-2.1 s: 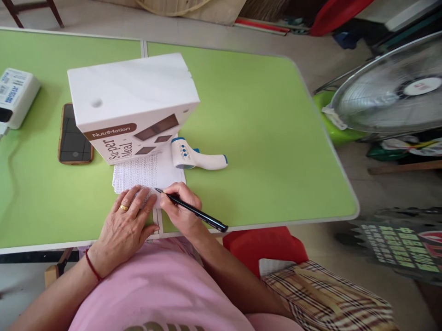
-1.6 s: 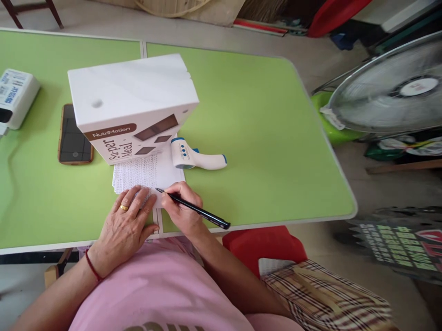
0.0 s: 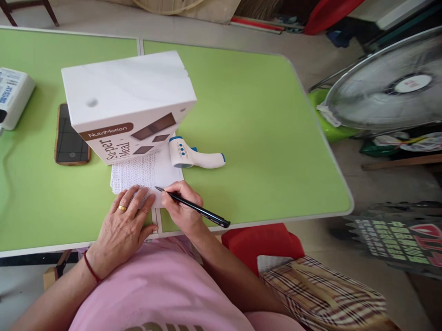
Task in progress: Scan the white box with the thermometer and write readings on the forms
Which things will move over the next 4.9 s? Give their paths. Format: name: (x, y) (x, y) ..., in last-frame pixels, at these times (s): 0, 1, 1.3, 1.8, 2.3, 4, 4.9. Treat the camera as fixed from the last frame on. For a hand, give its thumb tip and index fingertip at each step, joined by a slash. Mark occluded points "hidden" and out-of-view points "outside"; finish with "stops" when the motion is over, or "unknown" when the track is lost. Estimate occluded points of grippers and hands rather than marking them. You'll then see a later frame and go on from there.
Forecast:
white Super Meal box: (130, 113) (130, 113) (130, 113) (130, 113) (130, 113) hidden (145, 182)
white and blue infrared thermometer: (193, 157) (193, 157) (193, 157) (193, 157) (193, 157) (193, 157) (249, 176)
black pen: (193, 207) (186, 211) (187, 209) (192, 210) (189, 205) (166, 175) hidden
left hand: (154, 221)/(154, 198) (152, 226)/(150, 197) (149, 224)/(150, 197) (145, 222)/(148, 196) (143, 223)/(148, 195) unknown
right hand: (165, 191)/(166, 197) (163, 193)/(160, 191) (164, 194)/(161, 191) (169, 194)/(166, 191) (168, 194)/(165, 189) (165, 190)/(157, 183) (202, 194)/(214, 171)

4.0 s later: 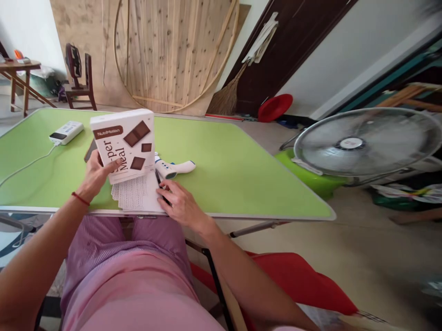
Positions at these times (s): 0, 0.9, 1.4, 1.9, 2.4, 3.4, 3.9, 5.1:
white Super Meal box: hidden (141, 182) (141, 181) (141, 181) (141, 181) (138, 182) (139, 179) (137, 147)
white and blue infrared thermometer: (173, 168) (215, 174) (166, 199) (164, 200) (163, 200) (186, 161) (174, 166) (178, 172)
black pen: (161, 185) hidden hidden hidden hidden hidden hidden (178, 198)
right hand: (160, 197)/(154, 194) (185, 190)/(192, 173) (145, 213)/(144, 197) (142, 214)/(143, 210) (142, 214)/(146, 218) (182, 172)/(182, 160) (168, 171)/(162, 164) (175, 193)/(163, 189)

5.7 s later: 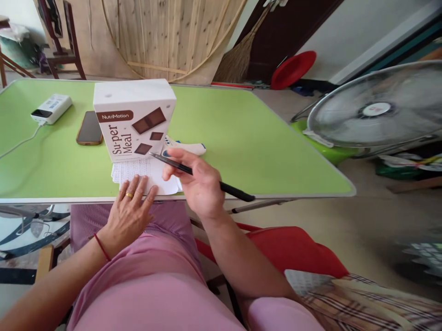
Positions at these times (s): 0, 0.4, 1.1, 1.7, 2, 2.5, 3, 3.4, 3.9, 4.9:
black pen: (202, 177) (170, 181) (184, 184) (182, 185) (183, 184) (183, 185) (190, 185) stops
left hand: (151, 210)/(157, 189) (147, 201)/(157, 190) stops
right hand: (189, 159)/(168, 158) (146, 174)/(145, 171) (159, 178)/(161, 185) (158, 178)/(160, 185) (159, 178)/(161, 185) (159, 179)/(161, 185) (163, 178)/(165, 184) stops

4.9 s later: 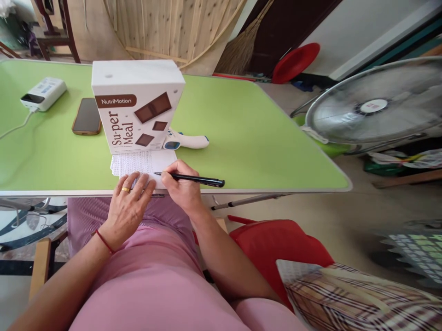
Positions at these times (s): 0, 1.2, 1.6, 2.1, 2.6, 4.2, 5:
white Super Meal box: (137, 109) (137, 109) (137, 109) (137, 109) (140, 114) (145, 129) (145, 129)
white and blue infrared thermometer: (184, 142) (184, 142) (184, 142) (184, 142) (184, 142) (164, 185) (164, 186)
black pen: (190, 178) (201, 180) (204, 173) (166, 161) (166, 167) (194, 154) (194, 154)
left hand: (148, 195)/(154, 183) (147, 195)/(154, 183) (145, 194)/(154, 183) (120, 160)/(96, 139) (128, 137)/(114, 123) (132, 145)/(130, 151) (132, 146)/(130, 143)
right hand: (165, 172)/(166, 178) (173, 165)/(172, 167) (194, 164)/(187, 157) (179, 160)/(168, 156) (166, 168)/(163, 165) (145, 195)/(149, 198) (144, 196)/(150, 201)

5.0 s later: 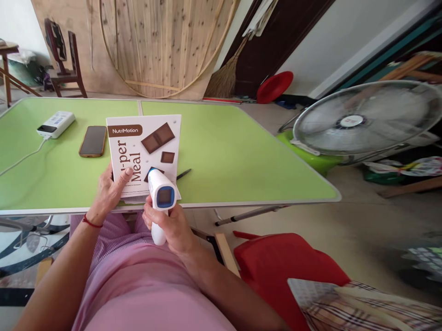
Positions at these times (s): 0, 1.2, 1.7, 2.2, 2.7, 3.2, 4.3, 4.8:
white Super Meal box: (143, 154) (143, 157) (142, 154) (129, 137) (124, 140) stops
white and blue infrared thermometer: (160, 200) (179, 156) (175, 158) stops
black pen: (184, 174) (184, 174) (181, 175) (174, 184) (186, 181) (171, 192) (167, 196) (168, 196)
left hand: (133, 167)/(131, 164) (131, 168)/(128, 163) (128, 164)/(123, 154) (119, 155)/(110, 141) (153, 213)/(153, 197) (149, 211)/(154, 199) stops
right hand: (143, 210)/(150, 215) (169, 160)/(166, 155) (178, 173)/(169, 171) (180, 176)/(172, 178) (176, 176)/(169, 173) (158, 188)/(158, 190) (156, 191)/(157, 197) (157, 190)/(158, 196)

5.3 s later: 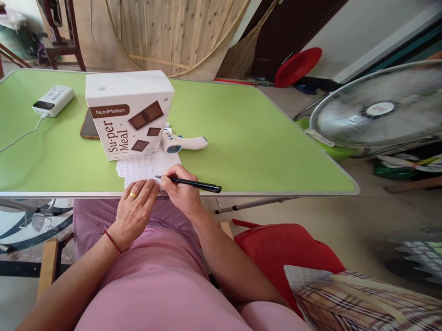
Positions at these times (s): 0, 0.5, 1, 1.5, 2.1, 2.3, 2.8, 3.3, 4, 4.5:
black pen: (189, 183) (190, 182) (194, 184) (192, 183) (192, 182) (191, 182) (192, 182) (176, 170) (171, 161) (170, 162)
right hand: (164, 176)/(166, 182) (165, 176)/(166, 182) (168, 176)/(168, 182) (167, 176)/(168, 182) (167, 175)/(167, 181) (166, 175)/(166, 181) (168, 174)/(168, 179) (190, 164)/(181, 161) (173, 166)/(170, 167) (169, 182)/(165, 173)

